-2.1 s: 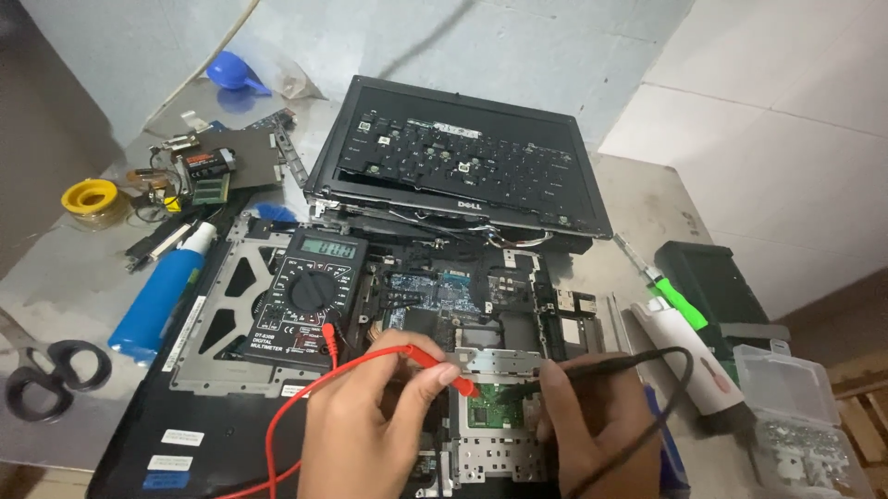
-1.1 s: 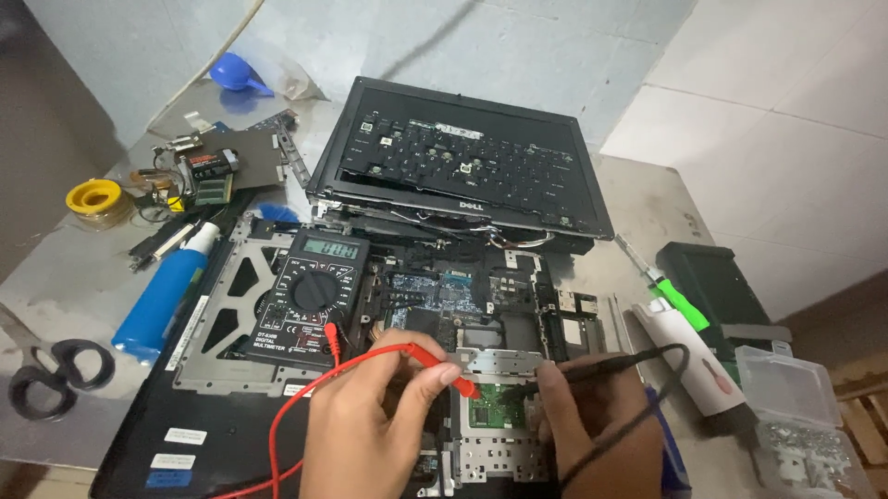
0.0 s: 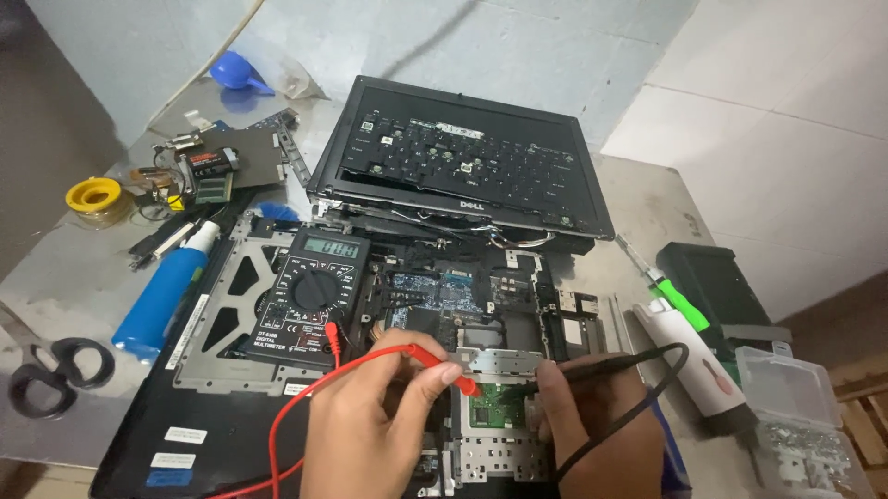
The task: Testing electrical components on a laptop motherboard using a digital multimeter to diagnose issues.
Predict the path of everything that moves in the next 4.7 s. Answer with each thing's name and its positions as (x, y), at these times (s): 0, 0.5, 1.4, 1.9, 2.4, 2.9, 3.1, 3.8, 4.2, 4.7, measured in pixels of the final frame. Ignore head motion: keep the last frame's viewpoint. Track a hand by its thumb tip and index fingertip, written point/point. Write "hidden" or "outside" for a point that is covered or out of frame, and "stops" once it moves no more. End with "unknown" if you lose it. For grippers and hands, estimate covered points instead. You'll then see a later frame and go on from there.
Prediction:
left hand: (447, 364)/(440, 378) (447, 365)/(438, 378) (451, 365)/(442, 376) (447, 364)/(437, 380) (445, 365)/(431, 385) (451, 371)/(430, 392) (451, 367)/(435, 389) (435, 359)/(417, 386) (442, 363)/(417, 387) (442, 364)/(399, 400)

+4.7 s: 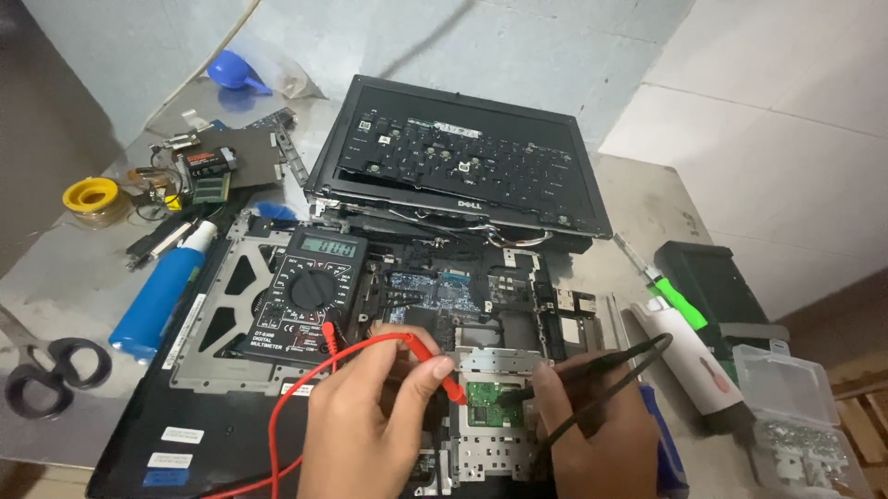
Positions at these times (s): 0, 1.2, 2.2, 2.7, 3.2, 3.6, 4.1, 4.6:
left hand: (440, 363)/(398, 400) (442, 363)/(418, 390) (443, 364)/(415, 394) (444, 365)/(400, 403) (443, 363)/(397, 403) (444, 364)/(412, 391) (443, 358)/(421, 383) (444, 352)/(420, 374)

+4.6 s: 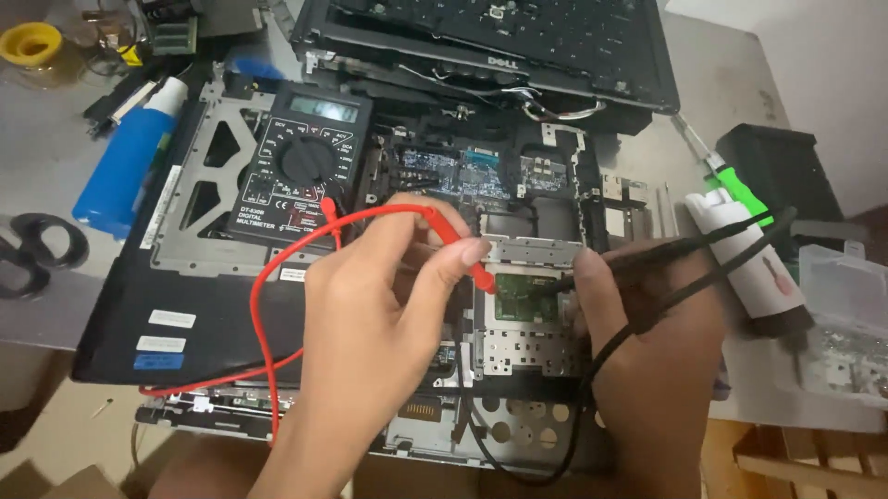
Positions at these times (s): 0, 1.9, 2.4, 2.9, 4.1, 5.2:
left hand: (471, 244)/(439, 271) (473, 245)/(457, 260) (465, 246)/(455, 267) (467, 254)/(452, 276) (465, 253)/(456, 265) (466, 255)/(450, 277)

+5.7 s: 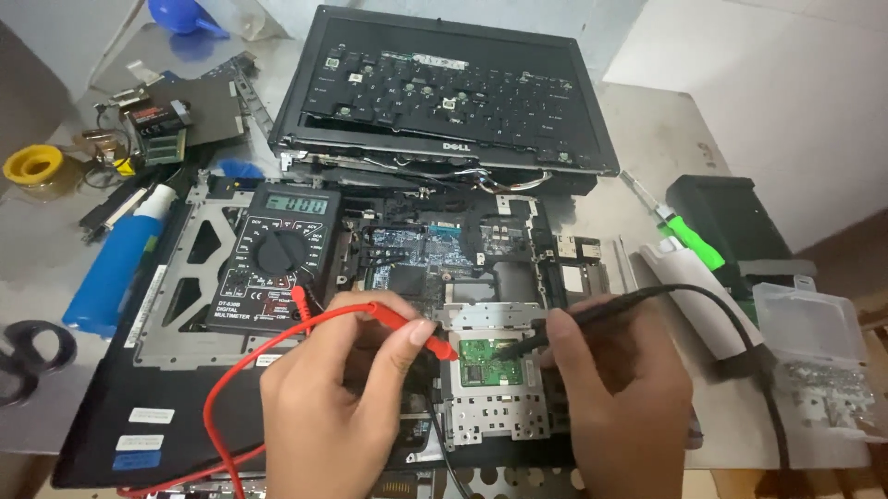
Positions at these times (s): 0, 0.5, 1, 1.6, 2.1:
left hand: (417, 324)/(402, 354) (420, 325)/(407, 347) (418, 325)/(402, 357) (423, 329)/(396, 366) (426, 329)/(420, 347)

